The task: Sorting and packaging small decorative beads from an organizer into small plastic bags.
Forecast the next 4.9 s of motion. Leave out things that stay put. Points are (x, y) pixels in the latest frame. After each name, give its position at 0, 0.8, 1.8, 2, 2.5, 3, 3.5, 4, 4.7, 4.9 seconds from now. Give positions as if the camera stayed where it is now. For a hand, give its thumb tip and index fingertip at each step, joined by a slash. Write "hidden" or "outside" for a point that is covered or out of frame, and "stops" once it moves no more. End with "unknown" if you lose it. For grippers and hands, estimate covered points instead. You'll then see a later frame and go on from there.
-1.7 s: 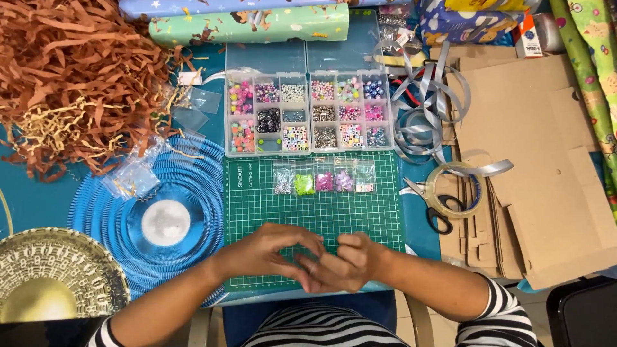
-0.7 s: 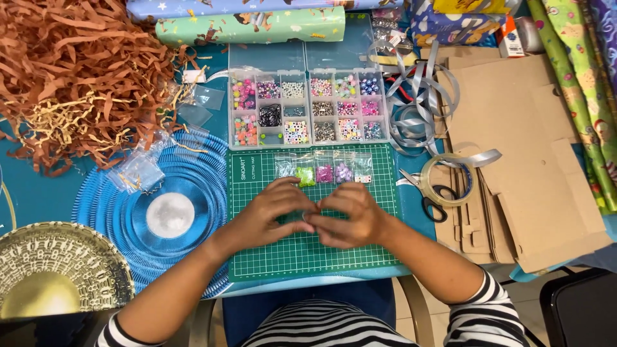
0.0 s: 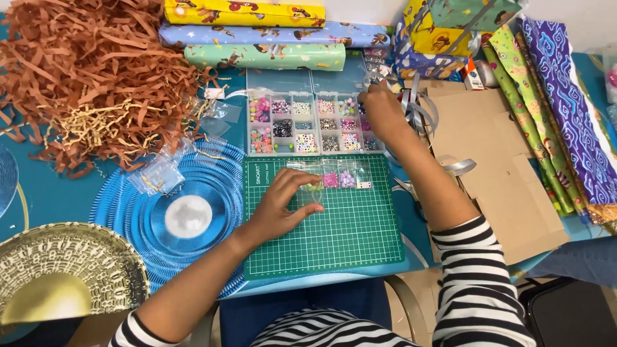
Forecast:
pinch of dark blue beads: (362, 102) (338, 167) (321, 186) (317, 185) (308, 182) (305, 181) (308, 189) (318, 200) (320, 194) hidden
left hand: (323, 207)/(323, 178) (325, 202)/(320, 172) (322, 197)/(317, 174) (325, 201)/(322, 179) (321, 198)/(294, 150) (314, 189)/(310, 172) (319, 195)/(321, 184) (315, 197)/(313, 192) (317, 191)/(315, 185) (316, 193)/(313, 181)
right hand: (368, 103)/(363, 104) (340, 171)/(342, 163) (324, 187)/(322, 181) (325, 188)/(324, 179) (332, 184)/(328, 184) (330, 185)/(327, 185) (331, 192)/(329, 193) (334, 183)/(331, 180) (331, 187)/(336, 170) (323, 189)/(325, 187)

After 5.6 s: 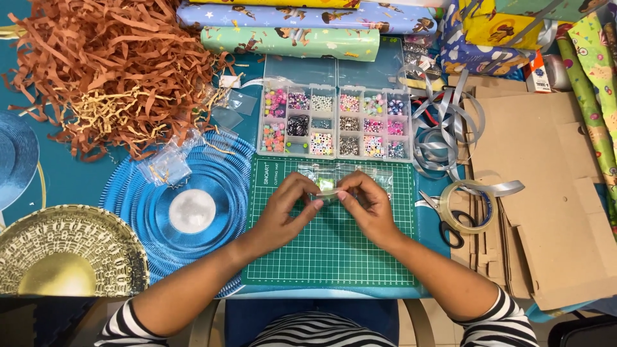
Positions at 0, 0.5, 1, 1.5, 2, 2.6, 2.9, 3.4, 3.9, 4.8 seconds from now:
small clear zip bag: (327, 198) (323, 201) (322, 202) (317, 206) (313, 210) stops
pile of empty clear bags: (166, 165) (166, 165) (166, 165) (166, 165) (166, 165) (166, 165) (166, 165) (166, 165) (166, 165) (213, 153)
pinch of dark blue beads: hidden hidden hidden (315, 214) (312, 220) (302, 218) (303, 214) (307, 219) stops
left hand: (321, 201)/(322, 193) (316, 197)/(316, 199) (322, 202)/(320, 202) (315, 194)/(313, 195) (315, 196)/(312, 195) (312, 194)/(310, 191) (313, 191)/(309, 189) (301, 177)/(299, 170) (143, 189)/(135, 161) (224, 174)/(204, 177)
right hand: (339, 191)/(338, 192) (330, 198)/(330, 196) (326, 200)/(325, 201) (316, 210)/(315, 204) (314, 219)/(313, 204) (308, 227)/(306, 221) (310, 223)/(307, 217) (307, 224)/(311, 221) (311, 222)/(305, 210) (311, 227)/(306, 221)

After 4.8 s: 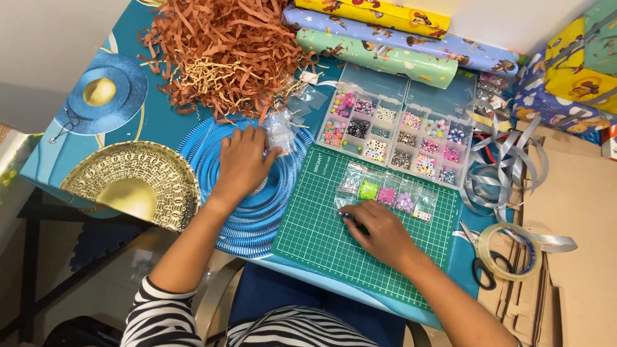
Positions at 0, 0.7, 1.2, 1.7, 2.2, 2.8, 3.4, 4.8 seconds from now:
small clear zip bag: hidden hidden (278, 127) (271, 108) (362, 199) (370, 197) (365, 212) (369, 189)
left hand: (279, 153)/(262, 150) (276, 136)/(271, 120) (282, 145)/(280, 122) (277, 118)/(264, 104) (349, 211)/(356, 207) (364, 189)/(371, 190) (364, 205)/(376, 186) (364, 217)/(373, 168)
right hand: (344, 220)/(341, 213) (346, 220)/(342, 212) (346, 220)/(343, 213) (354, 213)/(351, 196) (373, 203)/(373, 186) (380, 194)/(381, 184) (373, 199)/(376, 194) (375, 200)/(374, 195)

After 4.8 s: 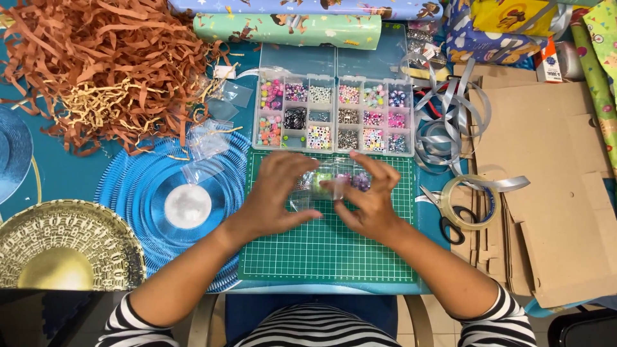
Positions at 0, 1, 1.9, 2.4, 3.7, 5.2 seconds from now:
small clear zip bag: (323, 186) (324, 194) (300, 179) (303, 182) (299, 173) (304, 176)
pinch of pink and white beads: hidden hidden hidden hidden (349, 91) (309, 166)
left hand: (325, 219)/(321, 165) (326, 210)/(330, 191) (312, 186)/(312, 162) (314, 190)/(314, 169) (309, 182)/(306, 155) (312, 185)/(306, 159)
right hand: (333, 193)/(332, 187) (324, 199)/(324, 204) (347, 97)/(343, 97) (342, 101)/(339, 97) (346, 91)/(344, 82) (316, 169)/(305, 162)

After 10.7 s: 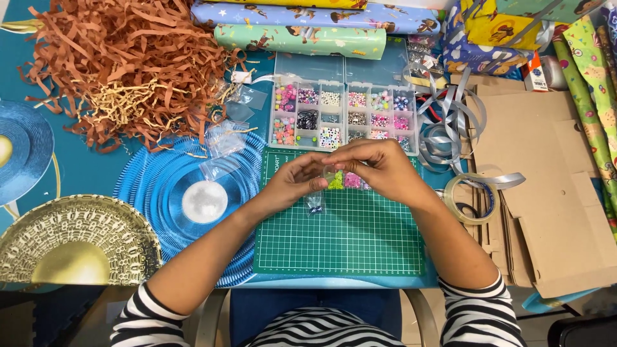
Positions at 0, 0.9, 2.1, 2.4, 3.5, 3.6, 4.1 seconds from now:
small clear zip bag: (327, 173) (325, 171) (287, 133) (294, 135) (315, 175) (316, 175) (313, 156)
left hand: (330, 185)/(335, 158) (327, 181)/(330, 153) (296, 144)/(290, 119) (297, 144)/(291, 120) (323, 173)/(324, 146) (323, 173)/(325, 145) (317, 160)/(314, 137)
right hand: (336, 165)/(325, 160) (331, 160)/(322, 157) (296, 207)/(288, 206) (272, 237)/(254, 235) (324, 163)/(318, 159) (325, 164)/(318, 160) (365, 96)/(356, 92)

